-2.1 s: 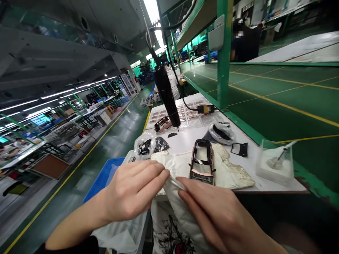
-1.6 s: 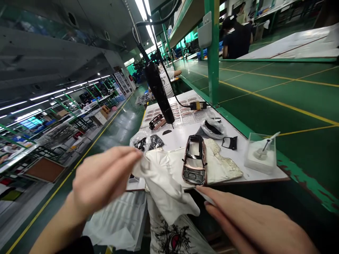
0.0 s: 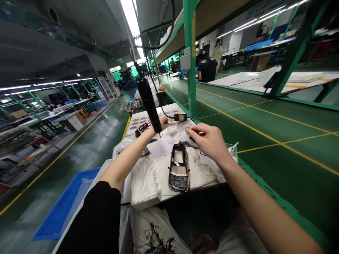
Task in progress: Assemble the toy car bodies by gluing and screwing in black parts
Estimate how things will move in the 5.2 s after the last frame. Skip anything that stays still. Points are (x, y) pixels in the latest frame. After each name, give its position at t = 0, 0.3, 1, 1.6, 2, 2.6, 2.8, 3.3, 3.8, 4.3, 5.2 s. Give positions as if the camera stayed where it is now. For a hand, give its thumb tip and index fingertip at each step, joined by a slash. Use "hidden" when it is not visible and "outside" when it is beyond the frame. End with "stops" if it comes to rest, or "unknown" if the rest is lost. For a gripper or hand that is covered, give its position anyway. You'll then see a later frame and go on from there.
copper and black toy car body: (179, 167) (179, 167) (179, 167) (179, 167) (179, 167) (179, 167) (179, 167) (178, 164) (179, 166) (181, 168) (189, 194)
black windshield frame: (205, 151) (205, 151) (205, 151) (205, 151) (204, 152) (200, 141) (181, 160) (175, 169) (176, 168) (179, 169) (183, 191)
small white cloth: (173, 132) (169, 138) (176, 137) stops
right hand: (188, 130)/(187, 134) (165, 132)/(168, 136) (198, 140)/(202, 138) (213, 146)/(210, 150) (213, 152)/(209, 150) (204, 147)/(202, 145) (185, 173)/(180, 167) (184, 181)/(178, 175) (195, 170)/(183, 163) (190, 162)/(186, 161) (197, 208)/(197, 200)

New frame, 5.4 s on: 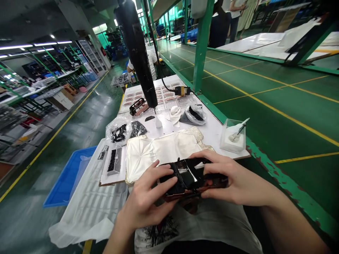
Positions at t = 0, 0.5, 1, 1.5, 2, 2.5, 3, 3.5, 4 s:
copper and black toy car body: (192, 178) (188, 178) (189, 180) (189, 184) (188, 178) (189, 188) (190, 194) (189, 196) (186, 196)
black windshield frame: (186, 174) (183, 176) (183, 180) (183, 183) (183, 178) (185, 187) (187, 193) (188, 194) (185, 192)
left hand: (170, 196)/(177, 180) (169, 191)/(172, 182) (173, 195)/(173, 178) (176, 202)/(172, 185) (158, 180)/(155, 168) (171, 193)/(173, 177) (175, 195)/(174, 174) (176, 205)/(178, 180) (172, 201)/(176, 172)
right hand: (201, 192)/(201, 185) (200, 188)/(199, 185) (204, 189)/(203, 188) (205, 191)/(204, 192) (203, 187)/(202, 186) (206, 195)/(204, 196) (206, 201)/(207, 204) (206, 202)/(205, 205) (205, 203)/(204, 204)

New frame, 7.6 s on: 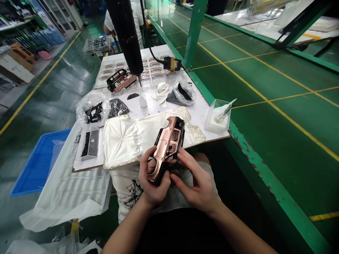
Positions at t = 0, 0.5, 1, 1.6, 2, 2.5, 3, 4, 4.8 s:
copper and black toy car body: (167, 150) (169, 151) (174, 153) (176, 153) (176, 155) (172, 152) (170, 149) stops
black windshield frame: (175, 162) (175, 162) (181, 162) (182, 166) (183, 168) (179, 163) (175, 159) (172, 155) (172, 156)
left hand: (169, 168)/(156, 148) (169, 171)/(161, 149) (173, 176)/(170, 148) (176, 177)/(172, 149) (181, 178)/(172, 150) (174, 174)/(167, 149) (173, 174)/(165, 146) (161, 169)/(155, 157) (161, 167)/(154, 158)
right hand: (174, 175)/(178, 155) (179, 165)/(177, 164) (184, 168)/(182, 166) (186, 169)/(183, 168) (187, 171)/(184, 170) (182, 167)/(180, 165) (181, 160)/(179, 161) (177, 160)/(175, 160) (177, 159)/(176, 161)

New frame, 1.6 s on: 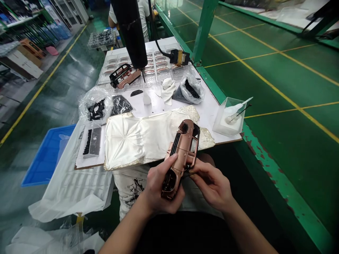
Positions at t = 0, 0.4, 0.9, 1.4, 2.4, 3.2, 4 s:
copper and black toy car body: (181, 157) (181, 159) (177, 156) (174, 153) (172, 151) stops
black windshield frame: (188, 171) (188, 174) (183, 167) (179, 163) (177, 160) stops
left hand: (180, 182)/(176, 154) (186, 185)/(176, 154) (177, 180)/(171, 153) (177, 180)/(169, 149) (164, 173)/(158, 162) stops
right hand: (191, 175)/(188, 173) (193, 177)/(189, 177) (187, 172)/(185, 170) (186, 165)/(184, 165) (182, 165)/(180, 165) stops

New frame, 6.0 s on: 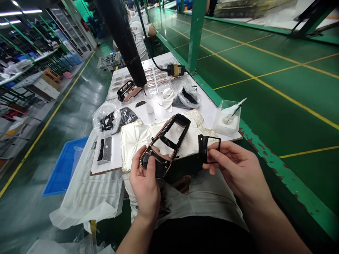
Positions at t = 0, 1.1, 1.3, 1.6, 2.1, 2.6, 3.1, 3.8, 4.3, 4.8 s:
black windshield frame: (209, 150) (167, 145) (162, 147) (162, 147) (160, 148) (164, 148) stops
left hand: (152, 155)/(143, 146) (162, 162)/(153, 149) (160, 160)/(152, 150) (156, 157)/(153, 150) (154, 154)/(154, 149) (156, 153)/(155, 149) (156, 172)/(151, 160) (169, 161)/(162, 150) (165, 161)/(163, 154) (165, 162)/(164, 156)
right hand: (209, 150)/(208, 150) (175, 144)/(167, 148) (165, 146)/(165, 152) (162, 148)/(162, 147) (168, 146)/(165, 140) (173, 157)/(170, 147) (176, 160)/(178, 157) (171, 148)/(173, 132) (171, 152)/(173, 145) (174, 154)/(171, 146)

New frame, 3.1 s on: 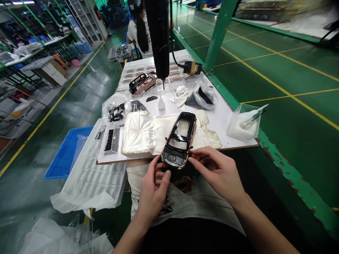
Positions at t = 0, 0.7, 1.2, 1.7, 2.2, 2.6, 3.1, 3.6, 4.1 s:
left hand: (166, 169)/(160, 156) (181, 160)/(176, 147) (177, 159)/(176, 151) (177, 159)/(177, 153) (174, 154)/(171, 147) (171, 155)/(169, 145) (175, 164)/(176, 152) (183, 169)/(181, 157) (95, 140)/(98, 136)
right hand: (190, 158)/(191, 156) (187, 146)/(187, 130) (185, 150)/(187, 143) (189, 152)/(186, 144) (187, 151)/(186, 143) (187, 151)/(187, 143) (193, 149)/(189, 142) (198, 136)/(183, 127) (194, 138)/(191, 127)

